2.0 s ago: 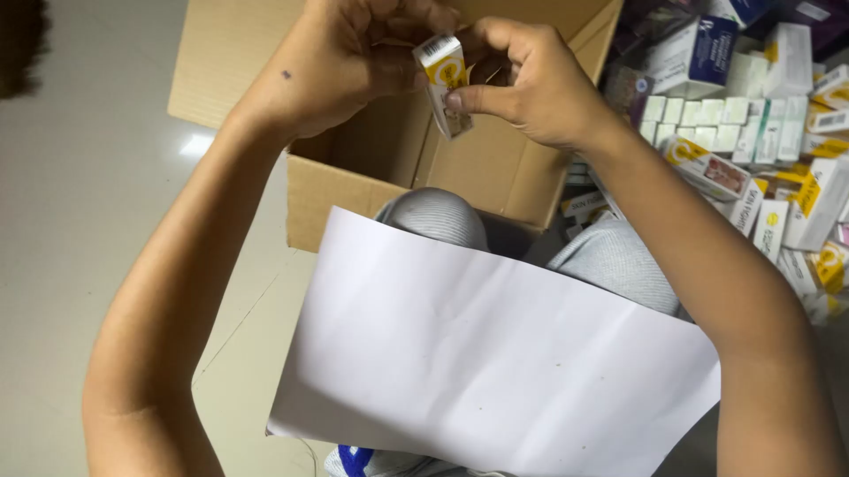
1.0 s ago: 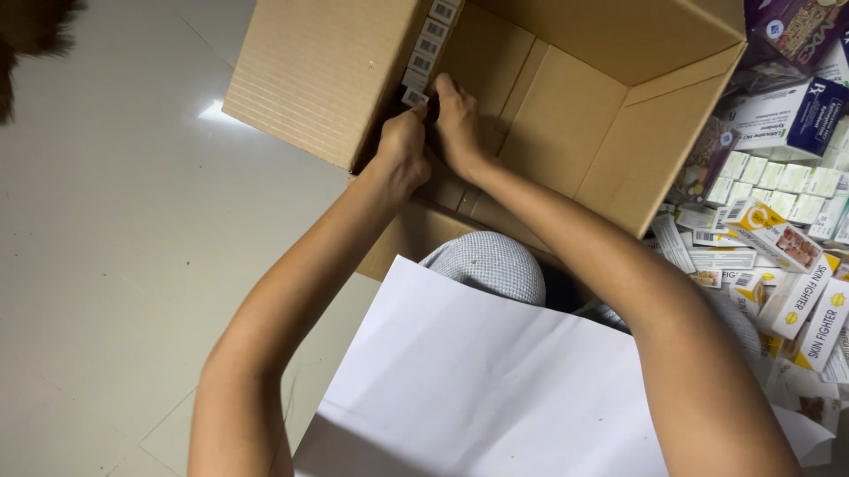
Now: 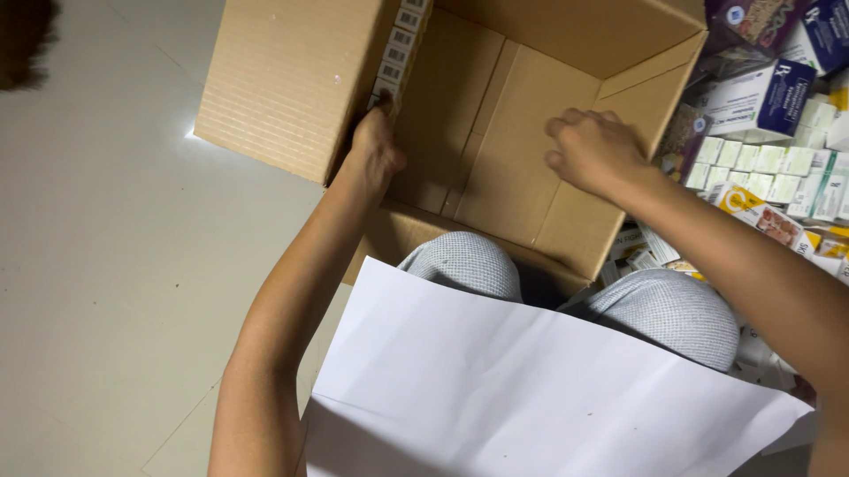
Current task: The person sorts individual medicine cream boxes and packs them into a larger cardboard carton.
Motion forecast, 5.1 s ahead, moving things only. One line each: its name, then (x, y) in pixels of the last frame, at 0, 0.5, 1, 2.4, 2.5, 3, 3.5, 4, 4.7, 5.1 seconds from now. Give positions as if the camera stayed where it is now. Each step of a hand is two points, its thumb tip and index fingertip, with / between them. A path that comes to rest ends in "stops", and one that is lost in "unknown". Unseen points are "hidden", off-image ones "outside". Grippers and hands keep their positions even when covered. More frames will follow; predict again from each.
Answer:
white and yellow Skin Fighter cream box: hidden hidden hidden (745, 425) (741, 424) (826, 440) (722, 288) (670, 293) stops
white and yellow Skin Fighter cream box: hidden hidden hidden hidden hidden hidden hidden (770, 372) outside (782, 399)
left hand: (394, 98)/(408, 100) (390, 90)/(395, 103) (391, 87)/(395, 99) (746, 394)/(758, 357) (744, 437)/(766, 392) (628, 392)/(672, 372) (692, 423)/(746, 410) (793, 402)/(833, 391) (827, 437)/outside (730, 398)/(741, 359)
right hand: (553, 156)/(555, 135) (605, 164)/(611, 163) (609, 165)/(614, 158) (756, 426)/(776, 424) (745, 418)/(760, 412) (807, 445)/outside (737, 324)/(760, 316) (741, 375)/(776, 373) (841, 433)/outside (769, 414)/(848, 403)

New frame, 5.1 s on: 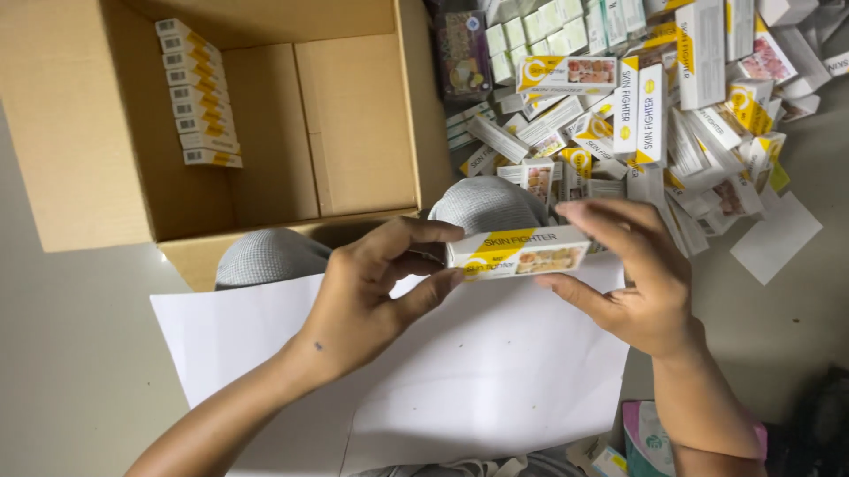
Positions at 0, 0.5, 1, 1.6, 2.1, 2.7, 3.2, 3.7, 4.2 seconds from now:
white and yellow Skin Fighter cream box: (519, 253) (472, 248) (430, 242) (409, 249) (409, 240) (378, 207) (269, 90) (217, 154) (228, 186)
left hand: (452, 281)/(455, 239) (388, 284)/(398, 245) (342, 289)/(346, 250) (323, 290)/(330, 254) (324, 285)/(327, 244) (299, 253)/(302, 218) (210, 90)/(195, 104) (194, 153)/(179, 126) (195, 173)/(215, 168)
right hand: (550, 268)/(574, 224) (505, 257)/(510, 217) (460, 240)/(460, 203) (435, 250)/(426, 216) (434, 245)/(425, 208) (405, 210)/(389, 171) (291, 126)/(288, 92) (216, 157)/(209, 134) (224, 191)/(229, 177)

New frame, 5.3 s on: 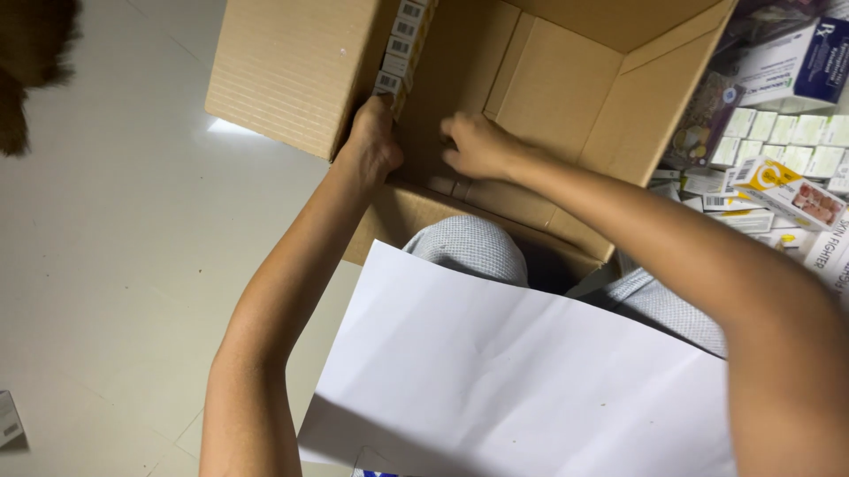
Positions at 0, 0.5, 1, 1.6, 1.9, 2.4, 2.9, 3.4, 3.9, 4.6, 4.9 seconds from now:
white and yellow Skin Fighter cream box: (386, 102) (391, 97) (410, 101) stops
white and yellow Skin Fighter cream box: hidden hidden hidden hidden hidden hidden (848, 310) outside outside outside outside
left hand: (394, 95)/(409, 90) (398, 94)/(401, 100) (568, 104)/(562, 85) (801, 325)/(828, 295) (802, 322)/(817, 299) (788, 303)/(792, 276) (775, 274)/(774, 251) (778, 274)/(787, 251) (824, 297)/(828, 269) (814, 286)/(842, 262) (808, 287)/(835, 269)
right hand: (448, 154)/(445, 142) (662, 216)/(644, 211) (802, 346)/outside outside (833, 371)/outside outside (813, 321)/outside outside outside outside outside

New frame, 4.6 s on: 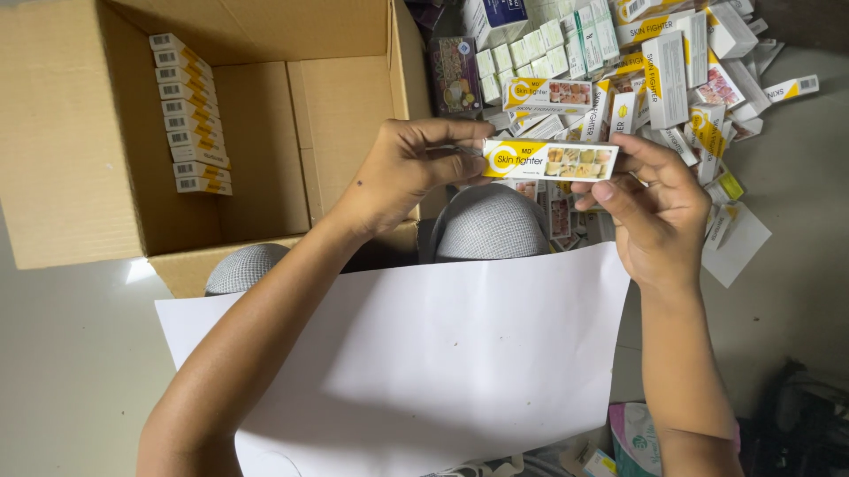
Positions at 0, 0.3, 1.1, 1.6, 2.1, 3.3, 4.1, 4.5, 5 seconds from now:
white and yellow Skin Fighter cream box: (549, 160) (550, 166) (541, 181) (531, 176) (534, 170) (542, 180) (535, 166) stops
left hand: (474, 162)/(487, 133) (477, 164)/(490, 140) (476, 189)/(488, 161) (471, 183)/(478, 158) (465, 168)/(475, 147) (485, 202)/(496, 167) (480, 174)/(484, 142) (484, 172)/(483, 137) (475, 167)/(492, 142)
right hand: (600, 184)/(616, 139) (602, 186)/(614, 144) (588, 191)/(599, 161) (575, 191)/(587, 164) (581, 184)/(593, 156) (589, 182)/(595, 153) (585, 178)/(593, 150) (580, 176)/(592, 148) (582, 172)/(587, 137)

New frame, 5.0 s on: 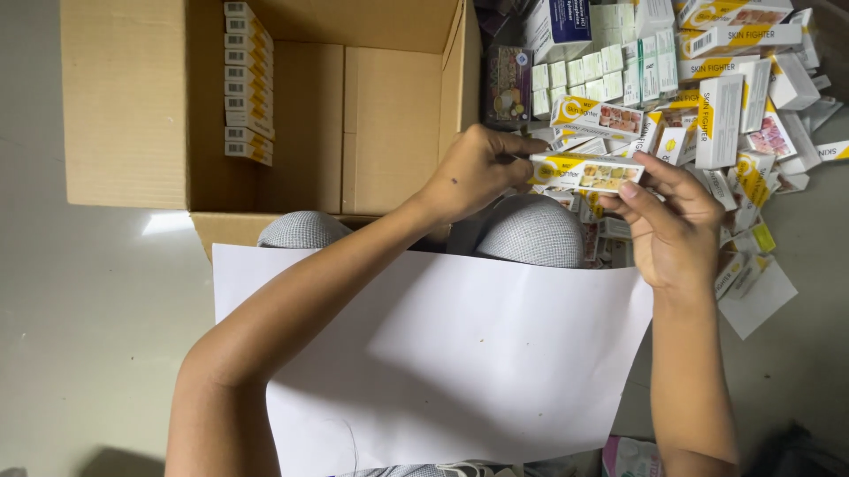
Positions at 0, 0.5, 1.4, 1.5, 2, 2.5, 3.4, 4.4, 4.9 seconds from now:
white and yellow Skin Fighter cream box: (586, 174) (584, 167) (605, 171) (608, 172) (619, 195) (629, 188) (639, 185) (565, 193) (640, 180)
left hand: (526, 170)/(545, 149) (536, 154)/(538, 131) (547, 155)/(566, 139) (550, 153)/(568, 142) (557, 188)/(575, 173) (560, 181)/(592, 156) (559, 171)/(575, 143) (516, 106)/(551, 139) (563, 169)/(589, 158)
right hand: (630, 191)/(641, 158) (626, 177)/(633, 163) (659, 182)/(661, 164) (660, 181)/(661, 162) (661, 188)/(657, 167) (669, 190)/(667, 165) (697, 204)/(703, 188) (598, 219)/(604, 206) (717, 181)/(722, 164)

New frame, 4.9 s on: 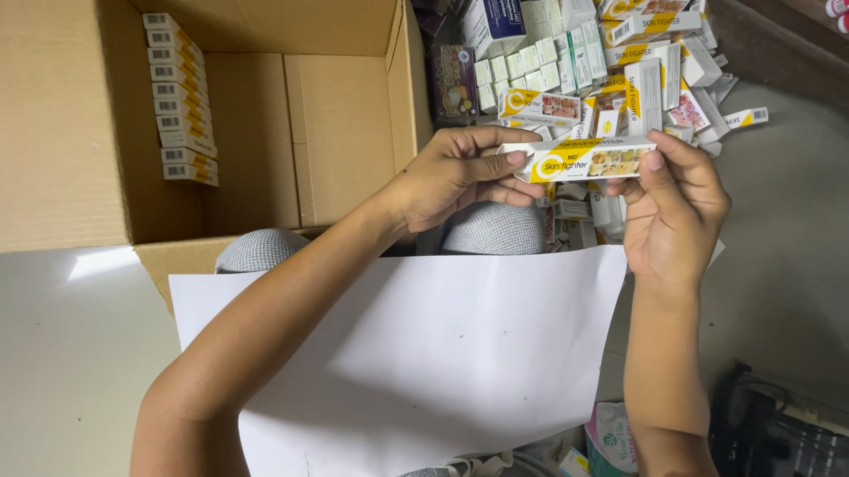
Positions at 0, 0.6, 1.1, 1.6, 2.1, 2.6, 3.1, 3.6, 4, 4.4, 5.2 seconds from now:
white and yellow Skin Fighter cream box: (588, 160) (605, 156) (625, 161) (598, 169) (566, 180) (592, 171) (592, 167) (578, 168) (575, 162) (554, 139) (224, 131)
small white cream tube: hidden (537, 151) (548, 150) (538, 168) hidden hidden hidden hidden hidden hidden hidden
left hand: (517, 156)/(540, 144) (527, 166)/(531, 147) (523, 157)/(515, 143) (527, 171)/(528, 157) (506, 182)/(512, 149) (511, 188)/(528, 154) (514, 159)/(528, 138) (504, 156)/(513, 133) (508, 151)/(509, 146) (507, 125)/(513, 102) (193, 123)/(171, 131)
right hand: (654, 155)/(657, 139) (672, 158)/(673, 147) (675, 166)/(675, 153) (652, 178)/(656, 158) (629, 188)/(637, 168) (644, 175)/(645, 157) (644, 176)/(647, 157) (639, 182)/(643, 164) (629, 183)/(640, 168) (586, 180)/(609, 172) (237, 159)/(240, 121)

